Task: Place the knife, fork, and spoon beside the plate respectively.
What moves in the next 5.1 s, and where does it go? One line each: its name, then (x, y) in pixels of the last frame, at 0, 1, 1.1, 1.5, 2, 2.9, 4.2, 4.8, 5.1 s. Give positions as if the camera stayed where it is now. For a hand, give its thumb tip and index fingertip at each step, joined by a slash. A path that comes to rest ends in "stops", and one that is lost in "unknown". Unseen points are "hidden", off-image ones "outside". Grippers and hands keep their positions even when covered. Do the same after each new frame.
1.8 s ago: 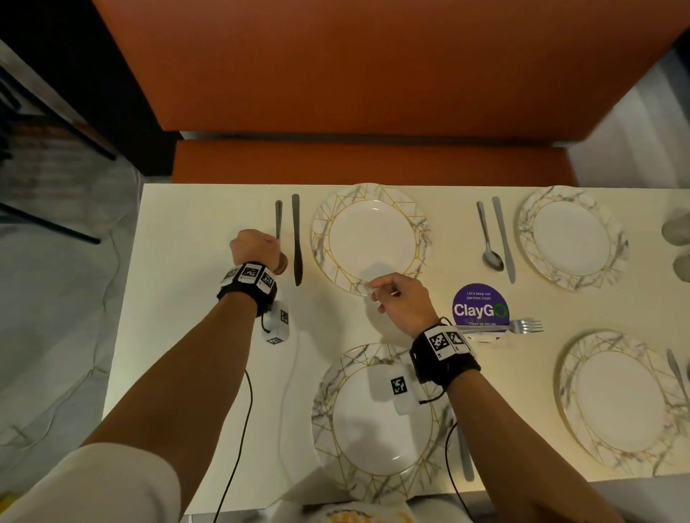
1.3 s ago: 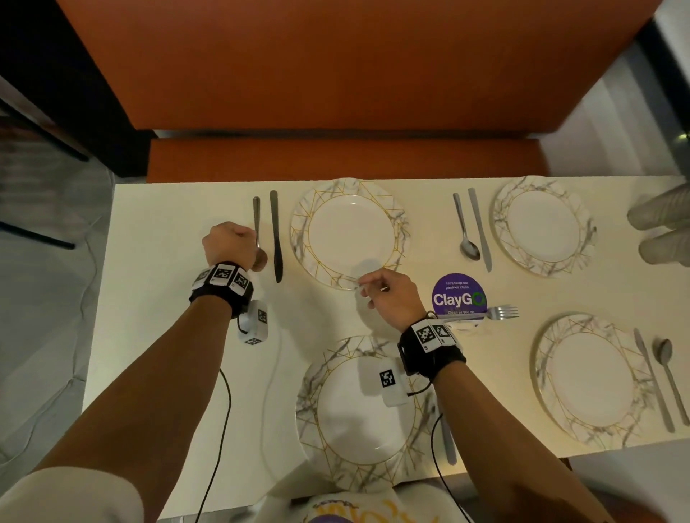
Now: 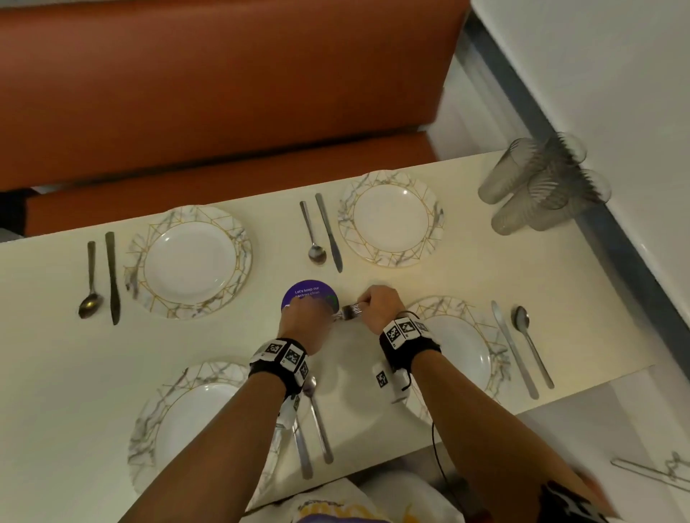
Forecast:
silver fork: hidden hidden hidden (117, 439) (126, 459) (117, 473) stops
silver fork: hidden hidden hidden hidden hidden hidden (370, 332) (372, 374) (375, 380)
silver fork: (336, 315) (192, 377) (169, 402) (120, 464) (162, 461) (171, 461) (403, 349) (419, 359) (420, 365)
left hand: (330, 316)/(332, 313) (196, 374)/(199, 375) (176, 395)/(181, 394) (114, 448)/(119, 442) (123, 457)/(122, 457) (91, 461)/(95, 459) (381, 343)/(382, 340) (376, 380)/(379, 382) (383, 384)/(382, 387)
right hand: (364, 303)/(362, 305) (210, 352)/(211, 348) (187, 370)/(191, 370) (147, 408)/(138, 412) (185, 405)/(179, 410) (189, 410)/(187, 409) (393, 318)/(389, 321) (410, 327)/(402, 328) (412, 333)/(404, 333)

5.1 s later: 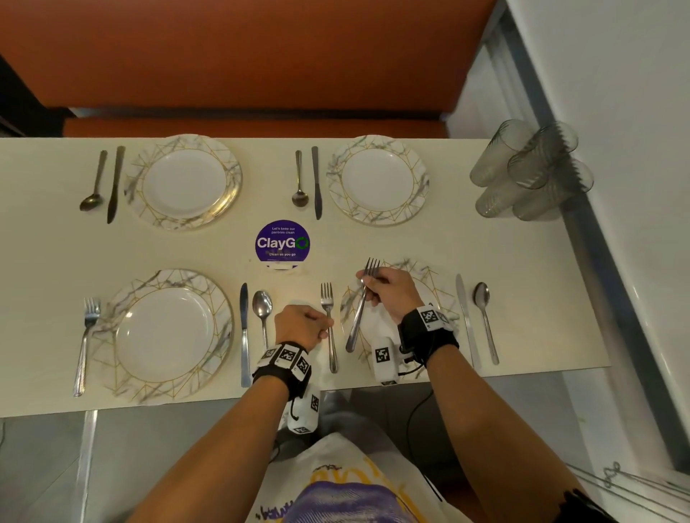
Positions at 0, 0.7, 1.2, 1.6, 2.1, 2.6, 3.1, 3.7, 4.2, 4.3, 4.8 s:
silver fork: (362, 302) (358, 302) (351, 275) (335, 245) (397, 205) (386, 192) (381, 197) (376, 197) (375, 196) (376, 197) (326, 207)
left hand: (331, 322)/(329, 324) (324, 291)/(325, 311) (330, 299)/(323, 286) (326, 247)/(323, 241) (398, 201)/(400, 198) (389, 182)/(394, 177) (385, 188)/(389, 182) (380, 188)/(383, 182) (377, 189)/(385, 180) (379, 191)/(384, 180) (323, 201)/(322, 195)
right hand: (367, 280)/(359, 278) (364, 281)/(356, 280) (364, 267)/(359, 262) (372, 270)/(368, 259) (405, 215)/(407, 214) (445, 194)/(437, 193) (439, 194)/(440, 196) (438, 183)/(437, 183) (441, 176)/(436, 168) (426, 179)/(420, 170) (326, 210)/(331, 204)

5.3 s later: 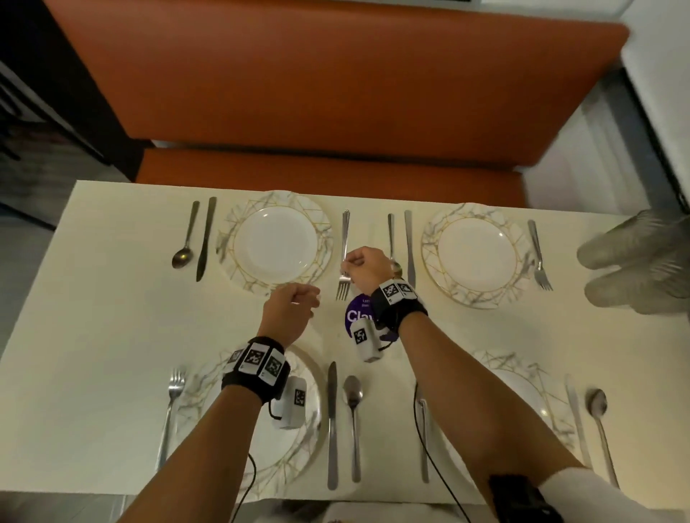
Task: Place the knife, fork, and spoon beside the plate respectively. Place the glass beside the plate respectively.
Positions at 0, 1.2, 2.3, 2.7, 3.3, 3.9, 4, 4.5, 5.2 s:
ribbed clear glass: (636, 286) (636, 286) (636, 286) (634, 278) (620, 285) (467, 274) (412, 277) (245, 301) (216, 285)
ribbed clear glass: (668, 293) (668, 293) (668, 293) (658, 285) (657, 292) (531, 285) (483, 286) (314, 313) (309, 322)
left hand: (309, 293)/(318, 294) (304, 303)/(312, 301) (530, 282)/(545, 282) (683, 296)/outside (665, 305)/outside (521, 293)/(490, 244) (459, 294)/(429, 249) (267, 314)/(226, 280) (222, 305)/(179, 272)
right hand: (343, 264)/(343, 262) (340, 249)/(345, 260) (586, 290)/(575, 281) outside outside (565, 315)/(582, 262) (509, 318)/(522, 263) (307, 348)/(306, 291) (274, 348)/(293, 296)

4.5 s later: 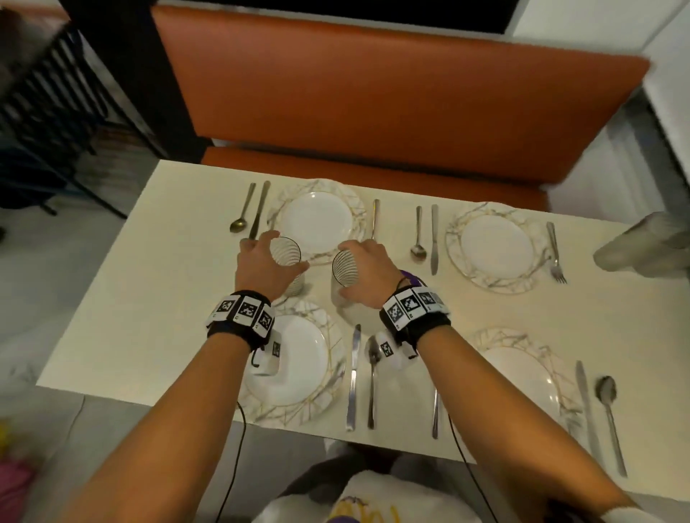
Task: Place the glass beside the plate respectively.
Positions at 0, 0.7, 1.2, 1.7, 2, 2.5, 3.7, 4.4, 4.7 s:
ribbed clear glass: (287, 264) (263, 250) (261, 249) (243, 250) stops
ribbed clear glass: (346, 276) (341, 283) stops
ribbed clear glass: (633, 243) (633, 243) (633, 243) (633, 243) (633, 243) (633, 243) (544, 255) (467, 279) (464, 275)
ribbed clear glass: (668, 253) (668, 253) (668, 253) (668, 253) (668, 253) (661, 249) (574, 271) (547, 309) (554, 314)
left hand: (309, 265)/(278, 236) (273, 256)/(241, 226) (272, 259)/(237, 226) (331, 234)/(301, 197) (477, 232)/(465, 207) (669, 245)/(656, 207) (593, 263)/(562, 220) (508, 296)/(473, 252) (502, 294)/(471, 249)
right hand: (341, 293)/(344, 248) (314, 290)/(332, 254) (321, 295)/(335, 266) (393, 266)/(406, 250) (531, 268)/(533, 255) outside (629, 275)/(644, 238) (577, 327)/(592, 286) (588, 333)/(604, 295)

